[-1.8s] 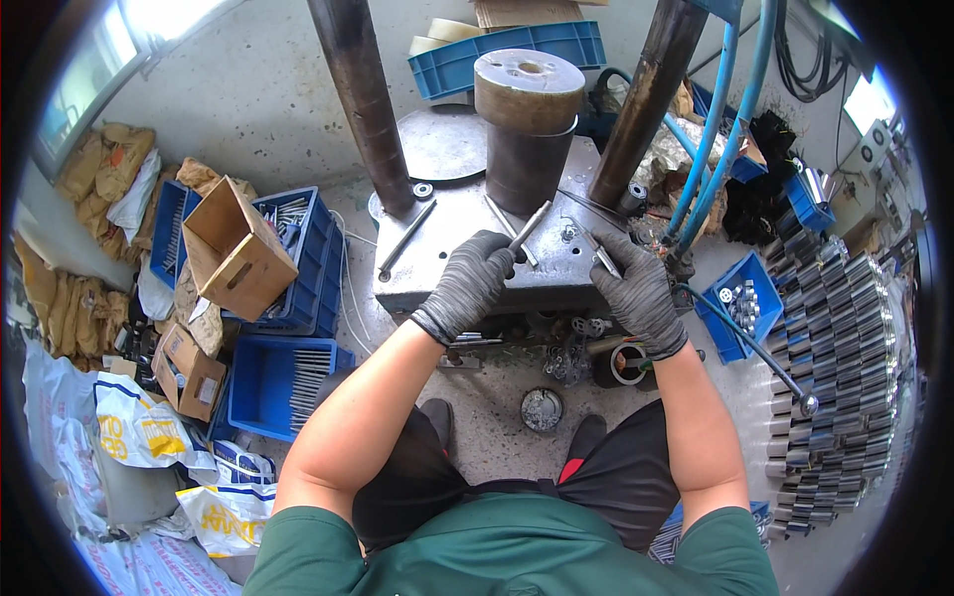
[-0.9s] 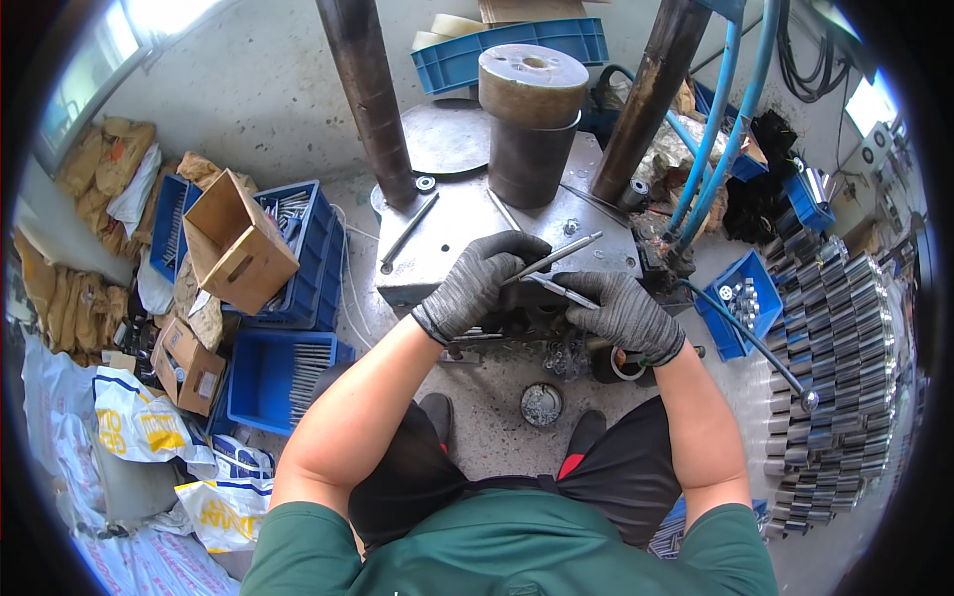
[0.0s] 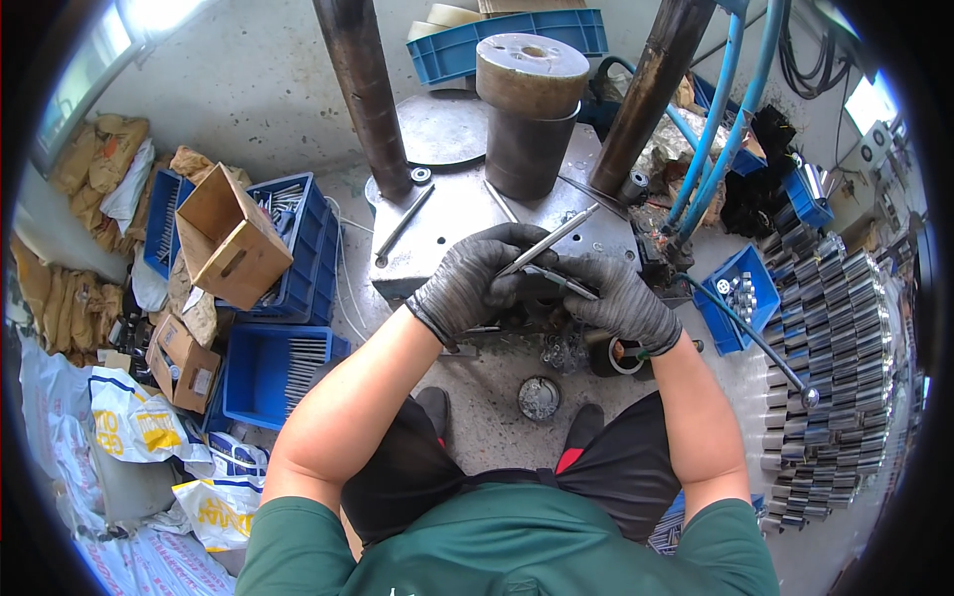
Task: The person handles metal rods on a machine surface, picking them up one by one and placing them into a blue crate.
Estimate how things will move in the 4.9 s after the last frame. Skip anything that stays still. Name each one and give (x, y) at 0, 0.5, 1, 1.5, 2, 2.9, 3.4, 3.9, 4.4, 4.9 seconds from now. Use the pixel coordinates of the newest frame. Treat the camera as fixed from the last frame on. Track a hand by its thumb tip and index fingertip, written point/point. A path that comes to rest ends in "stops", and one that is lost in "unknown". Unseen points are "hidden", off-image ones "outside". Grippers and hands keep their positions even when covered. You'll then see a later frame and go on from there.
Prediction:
steel rod: (547, 241) (514, 214) (483, 219) (486, 223) (542, 241) (537, 227) (487, 223) stops
metal pliers: (563, 282) (619, 259) (601, 256) (600, 251) (608, 233) (603, 235) (605, 234) (562, 262) stops
left hand: (517, 254)/(539, 240) (504, 244)/(519, 211) (494, 224)/(505, 214) (499, 231)/(507, 215) (558, 264)/(556, 251) (545, 256)/(543, 251) (515, 236)/(510, 234) (509, 237)/(505, 237) (512, 238)/(506, 238) (516, 242)/(515, 240)
right hand: (569, 304)/(548, 266) (603, 278)/(596, 252) (604, 264)/(604, 245) (605, 262)/(605, 250) (580, 257)/(586, 243) (593, 241)/(604, 226) (600, 261)/(607, 210) (585, 281)/(562, 240) (584, 281)/(560, 241) (589, 273)/(564, 241)

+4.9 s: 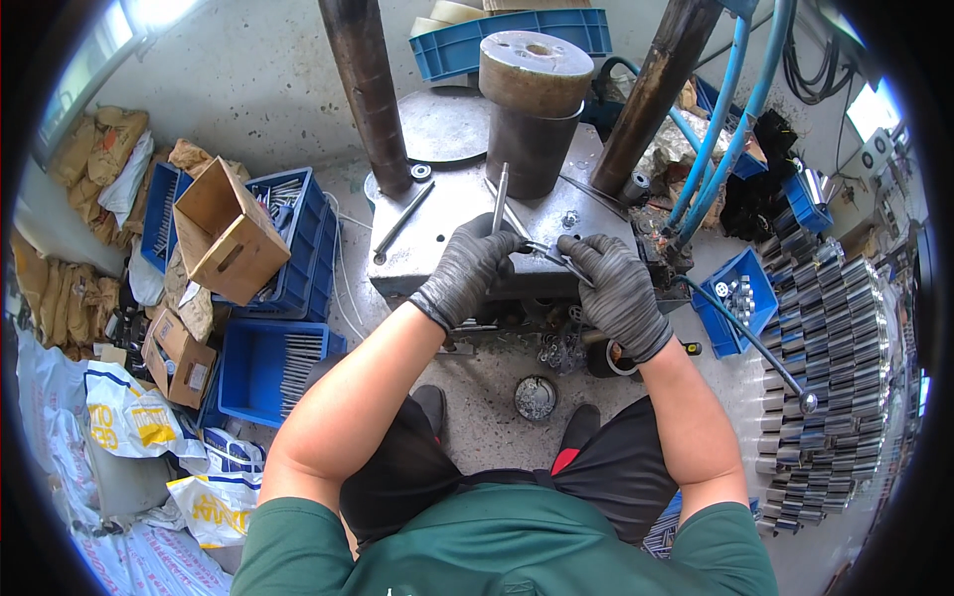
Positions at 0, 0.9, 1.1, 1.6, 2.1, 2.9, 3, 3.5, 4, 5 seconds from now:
steel rod: (496, 219) (540, 256) (538, 265) (543, 268) (542, 268) (531, 242) (501, 228) (429, 207) (417, 213) (417, 213)
steel rod: (510, 215) (510, 215) (510, 215) (510, 215) (510, 215) (510, 215) (510, 215) (510, 215) (513, 214) (491, 182)
metal pliers: (563, 262) (593, 275) (581, 284) (579, 289) (580, 289) (581, 272) (593, 255) (619, 236) (601, 253) (625, 236)
left hand: (518, 240)/(517, 238) (520, 261)/(530, 243) (528, 263)/(535, 259) (540, 264)/(543, 271) (540, 260)/(542, 273) (526, 244)/(528, 249) (510, 241)/(505, 235) (419, 226)/(432, 209) (515, 256)/(525, 227) (498, 205)/(497, 188)
right hand: (591, 274)/(566, 241) (597, 301)/(586, 262) (589, 310)/(571, 275) (587, 314)/(565, 277) (592, 311)/(570, 275) (582, 306)/(563, 279) (591, 290)/(582, 259) (614, 258)/(613, 229) (604, 263)/(603, 240) (598, 260)/(606, 243)

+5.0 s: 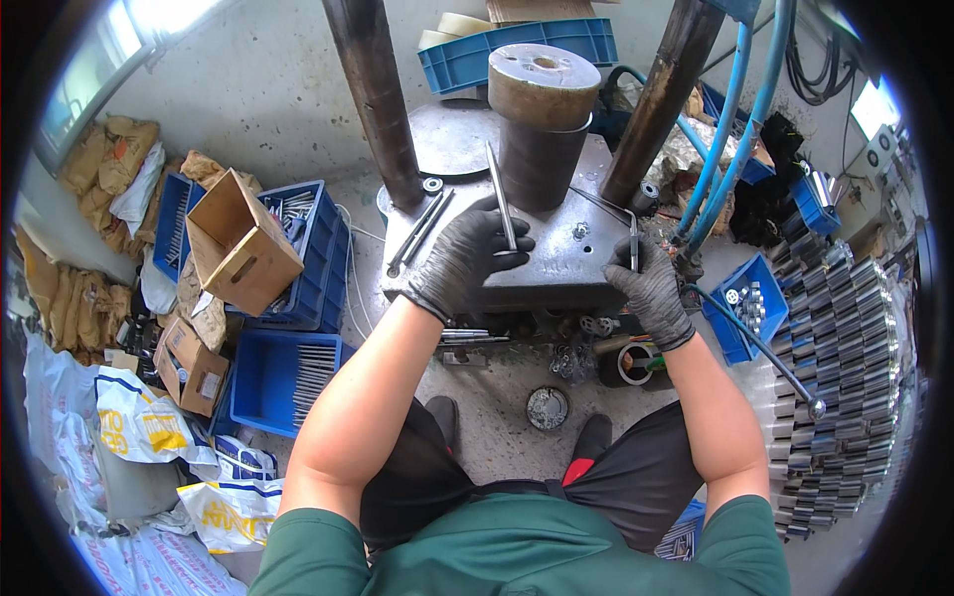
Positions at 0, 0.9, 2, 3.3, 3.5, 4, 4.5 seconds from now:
steel rod: (501, 197) (525, 256) (527, 244) (561, 268) (561, 269) (562, 266) (552, 255)
metal pliers: (634, 246) (597, 258) (607, 262) (592, 291) (589, 292) (572, 299) (566, 295)
left hand: (509, 218)/(507, 201) (548, 252)/(545, 256) (523, 247)/(532, 260) (524, 273)/(539, 265) (527, 275)/(542, 268) (521, 281)/(547, 268) (514, 273)/(539, 260)
right hand: (608, 271)/(615, 254) (584, 292)/(584, 247) (610, 280)/(602, 246) (602, 312)/(586, 276) (599, 314)/(582, 280) (583, 321)/(563, 291) (572, 318)/(560, 285)

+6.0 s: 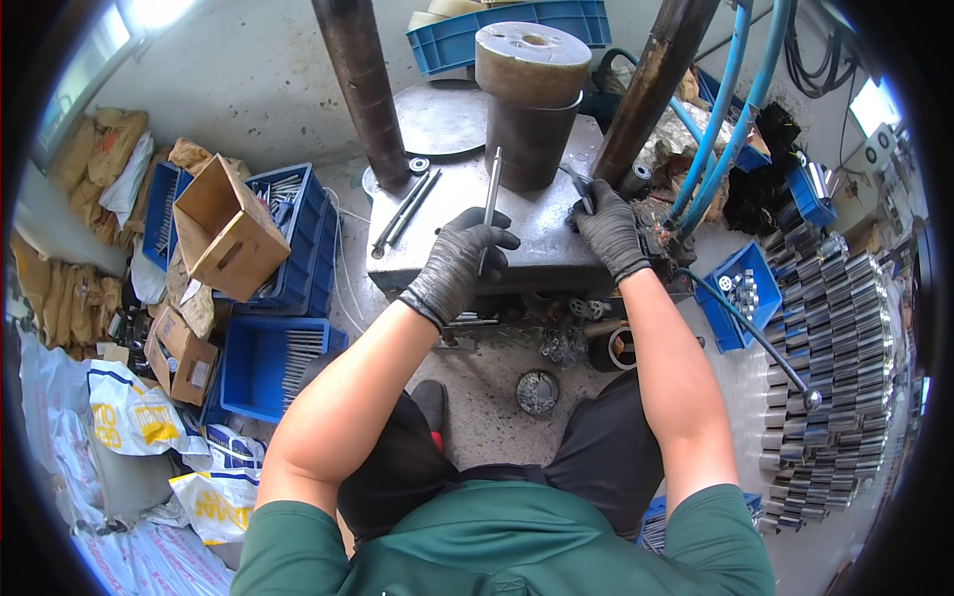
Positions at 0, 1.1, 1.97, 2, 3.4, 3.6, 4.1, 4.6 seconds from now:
steel rod: (489, 212) (522, 207) (535, 215) (536, 216) (513, 229) stops
metal pliers: (583, 194) (625, 188) (629, 194) (630, 194) (598, 271) (583, 268) (572, 270) (574, 271)
left hand: (504, 235)/(504, 223) (535, 236)/(534, 224) (542, 245)/(548, 227) (544, 245)/(549, 229) (536, 243)/(536, 238) (534, 247)/(532, 242) (527, 254)/(527, 250) (529, 255)/(529, 252)
right hand: (580, 206)/(588, 193) (606, 213)/(612, 199) (612, 211)/(614, 200) (612, 211)/(614, 201) (616, 291)/(600, 245) (608, 286)/(586, 247) (607, 283)/(577, 247) (608, 283)/(578, 250)

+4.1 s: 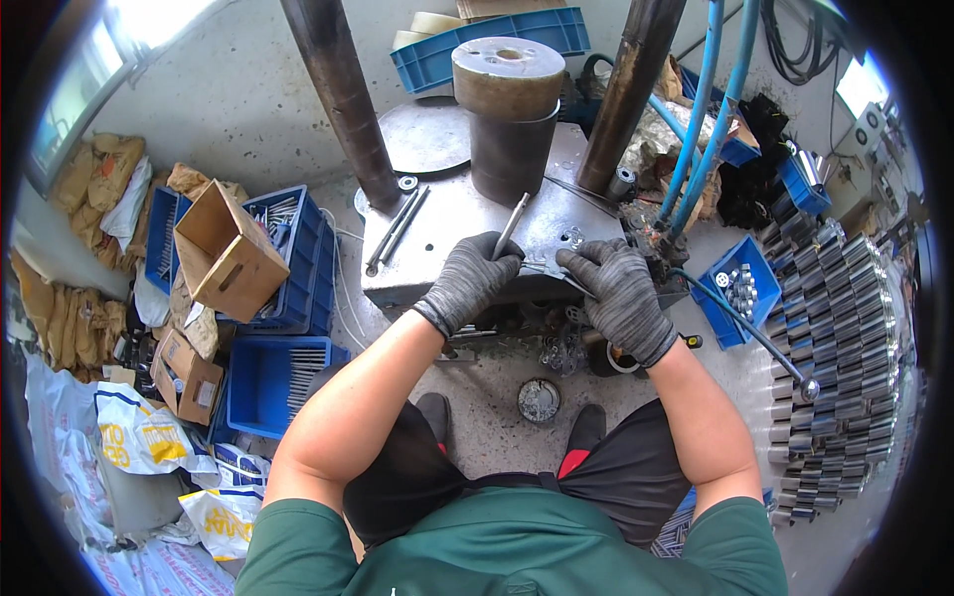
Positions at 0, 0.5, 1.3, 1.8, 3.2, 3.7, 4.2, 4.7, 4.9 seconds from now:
steel rod: (404, 225) (404, 225) (404, 225) (404, 225) (404, 225) (404, 225) (441, 245) (451, 289) (408, 224)
steel rod: (501, 243) (505, 243) (523, 243) (534, 266) (465, 242) (377, 211) (438, 235) (461, 277) (421, 214)
steel rod: (394, 226) (394, 226) (394, 226) (394, 226) (394, 226) (394, 226) (440, 240) (455, 283) (413, 220)
metal pliers: (560, 277) (563, 279) (602, 257) (587, 284) (569, 276) (560, 248) (598, 222) (606, 235) (606, 235)
left hand: (517, 264)/(517, 261) (518, 266)/(518, 262) (511, 256)/(516, 237) (513, 278)/(528, 258) (478, 235)/(492, 234) (394, 217)/(381, 206) (431, 246)/(439, 229) (468, 287)/(484, 261) (435, 218)/(430, 206)
right hand: (596, 288)/(564, 254) (598, 288)/(566, 257) (599, 278)/(595, 239) (598, 313)/(579, 273) (584, 290)/(580, 256) (573, 265)/(573, 238) (600, 240)/(614, 207) (637, 241)/(638, 220) (659, 265)/(655, 244)

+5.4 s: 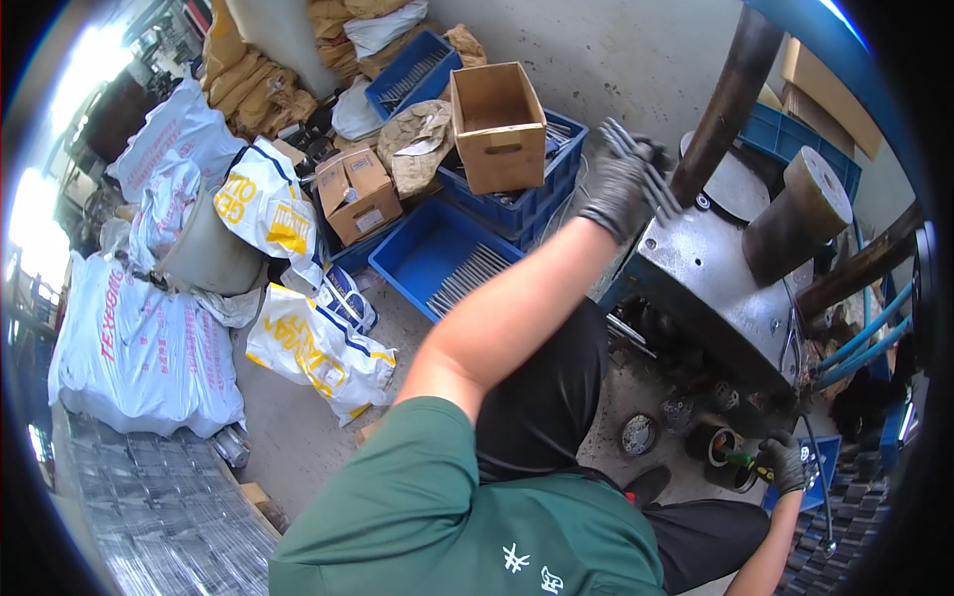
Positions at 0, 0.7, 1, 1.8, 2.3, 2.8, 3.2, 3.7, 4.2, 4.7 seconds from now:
steel rod: (637, 174) (440, 289) hidden hidden hidden hidden hidden hidden hidden hidden
steel rod: (645, 165) (444, 287) hidden hidden hidden hidden hidden hidden hidden hidden
steel rod: (641, 170) (442, 288) hidden hidden hidden hidden hidden hidden hidden hidden
left hand: (649, 149)/(647, 147) (451, 278)/(450, 274) (447, 292)/(432, 279) (439, 294)/(438, 286) (432, 296)/(426, 288) (445, 298)/(437, 288) (443, 279)/(433, 260) (531, 147)/(523, 148) (575, 145)/(572, 144) (562, 139)/(562, 137)
right hand: (768, 443)/(767, 435) (774, 431)/(763, 441) (763, 452)/(762, 448) (763, 455)/(762, 451) (760, 457)/(760, 450) (770, 468)/(762, 473) (711, 584)/(710, 585) outside (628, 586)/outside (628, 584)/outside

